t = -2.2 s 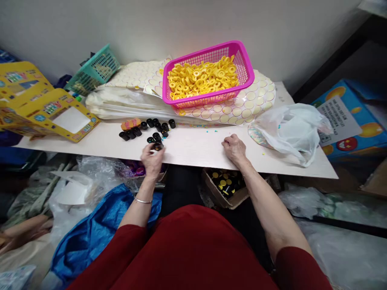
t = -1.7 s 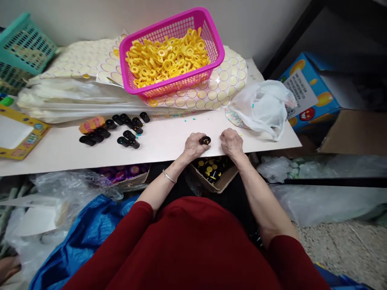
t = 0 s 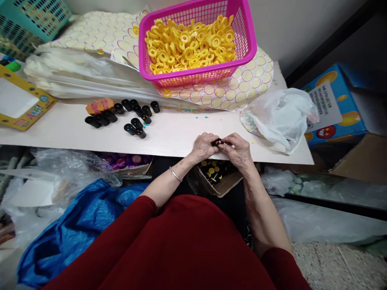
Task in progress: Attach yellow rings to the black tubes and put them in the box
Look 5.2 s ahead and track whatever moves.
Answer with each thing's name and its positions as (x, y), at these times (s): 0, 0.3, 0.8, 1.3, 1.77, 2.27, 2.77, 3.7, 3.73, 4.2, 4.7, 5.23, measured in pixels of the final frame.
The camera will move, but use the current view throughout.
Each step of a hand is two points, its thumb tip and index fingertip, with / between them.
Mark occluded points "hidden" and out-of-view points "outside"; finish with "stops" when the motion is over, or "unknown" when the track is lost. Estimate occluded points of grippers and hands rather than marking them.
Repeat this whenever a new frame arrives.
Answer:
handful of yellow rings: hidden hidden hidden hidden hidden hidden hidden hidden hidden hidden (180, 60) (230, 31)
right hand: (221, 143)/(219, 143) (246, 145)/(244, 143) (227, 124)/(223, 125) (211, 113)/(206, 113) (216, 120)/(213, 123) (226, 128)/(222, 129) (263, 108)/(262, 106) (153, 64)/(147, 27) (157, 66)/(150, 31) (171, 70)/(169, 51) (176, 65)/(172, 57) (215, 44)/(220, 29)

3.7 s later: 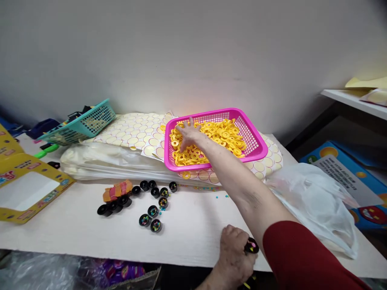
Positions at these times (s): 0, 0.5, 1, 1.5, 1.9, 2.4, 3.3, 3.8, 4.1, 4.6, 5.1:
black plastic tube: (249, 244) (251, 247) (250, 244) (250, 240) (247, 235) (246, 235) (250, 236) (248, 238) (247, 238) (262, 248) (260, 253)
handful of yellow rings: hidden hidden (200, 147) (254, 149) (257, 196) (260, 201) stops
yellow ring with tab: hidden hidden hidden hidden hidden hidden (271, 230) (261, 242) (259, 244) (262, 245) (259, 248)
right hand: (180, 152)/(176, 128) (192, 153)/(189, 137) (196, 149)/(192, 142) (240, 152)/(240, 141) (254, 200)/(252, 189) (279, 212)/(273, 209) (272, 234)/(266, 224) (258, 246)/(254, 232) (257, 248)/(252, 240) (255, 247)/(251, 240) (258, 236)/(253, 236)

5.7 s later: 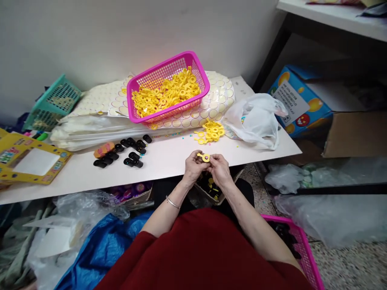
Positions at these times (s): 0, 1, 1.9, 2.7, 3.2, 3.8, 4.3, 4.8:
black plastic tube: (202, 159) (222, 188) (208, 184) (210, 189) (212, 190) hidden hidden hidden
black plastic tube: (138, 164) (138, 164) (138, 164) (136, 165) (161, 162) (188, 155) (190, 155) (192, 155)
yellow ring with tab: (206, 158) (229, 190) (214, 186) (209, 187) (211, 187) hidden hidden hidden
left hand: (213, 163)/(202, 151) (229, 199)/(229, 173) (215, 190)/(215, 173) (142, 164)/(133, 165) (167, 162)/(162, 159) (194, 159)/(190, 153) (195, 159)/(192, 153) (197, 160)/(194, 153)
right hand: (209, 155)/(211, 157) (230, 191)/(221, 181) (209, 191)/(203, 177) (209, 193)/(205, 186) (210, 193)/(207, 189) (209, 160)/(210, 161) (211, 148)/(211, 150) (214, 150)/(212, 151)

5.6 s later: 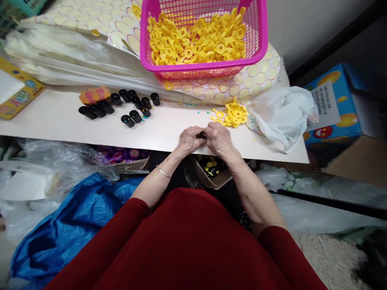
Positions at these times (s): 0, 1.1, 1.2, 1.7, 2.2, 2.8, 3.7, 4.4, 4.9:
black plastic tube: (202, 135) (207, 136) (207, 137) (204, 138) (209, 139) (212, 135) (228, 168) (254, 226) (229, 216)
yellow ring with tab: hidden (231, 125) (219, 131) (208, 135) (206, 138) (207, 139) (226, 160) (239, 197) (225, 197)
left hand: (204, 139)/(206, 135) (209, 145)/(207, 134) (207, 144)/(207, 131) (203, 128)/(204, 130) (207, 132)/(206, 134) (208, 130)/(207, 134) (230, 173)/(228, 156) (243, 212)/(246, 197) (222, 210)/(232, 198)
right hand: (206, 133)/(202, 136) (225, 127)/(230, 123) (215, 134)/(221, 130) (206, 138)/(209, 136) (208, 130)/(208, 134) (208, 129)/(208, 134) (233, 149)/(224, 154) (240, 196)/(236, 181) (224, 206)/(223, 187)

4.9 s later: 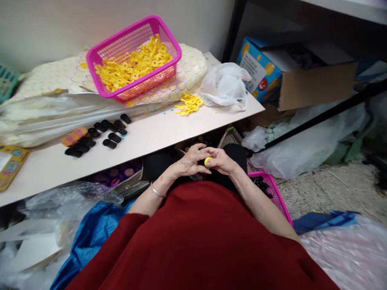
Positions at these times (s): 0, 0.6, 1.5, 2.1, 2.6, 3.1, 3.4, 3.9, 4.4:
black plastic tube: (202, 162) (195, 161) (173, 148) (199, 155) hidden hidden hidden hidden hidden
black plastic tube: (109, 143) (109, 143) (109, 143) (108, 146) (171, 126) (172, 126) stops
yellow ring with tab: (208, 162) (200, 161) (176, 145) hidden hidden hidden hidden hidden hidden
left hand: (212, 174)/(216, 161) (205, 170)/(207, 162) (182, 159)/(177, 141) (117, 143)/(113, 144) (176, 130)/(172, 124) (178, 129)/(174, 124) stops
right hand: (207, 166)/(202, 154) (194, 162)/(191, 154) (169, 142)/(170, 137) (203, 157)/(200, 156) (184, 115)/(183, 115) (173, 112)/(174, 114) (171, 110)/(171, 112) (173, 110)/(173, 112) (186, 124)/(186, 128)

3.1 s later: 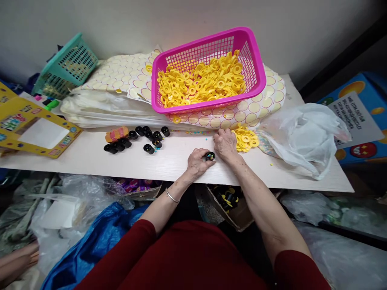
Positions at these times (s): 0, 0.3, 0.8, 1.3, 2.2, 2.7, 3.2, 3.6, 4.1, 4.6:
yellow ring with tab: hidden hidden hidden hidden hidden hidden (228, 146) (230, 165) (225, 155) (212, 154)
right hand: (216, 139)/(214, 139) (215, 136)/(212, 135) (217, 138)/(215, 138) (226, 160)/(224, 163) (214, 155)/(211, 159) (220, 156)/(217, 154) (227, 151)/(224, 153) (235, 160)/(234, 164) (221, 158)/(222, 155) (211, 157)/(210, 157)

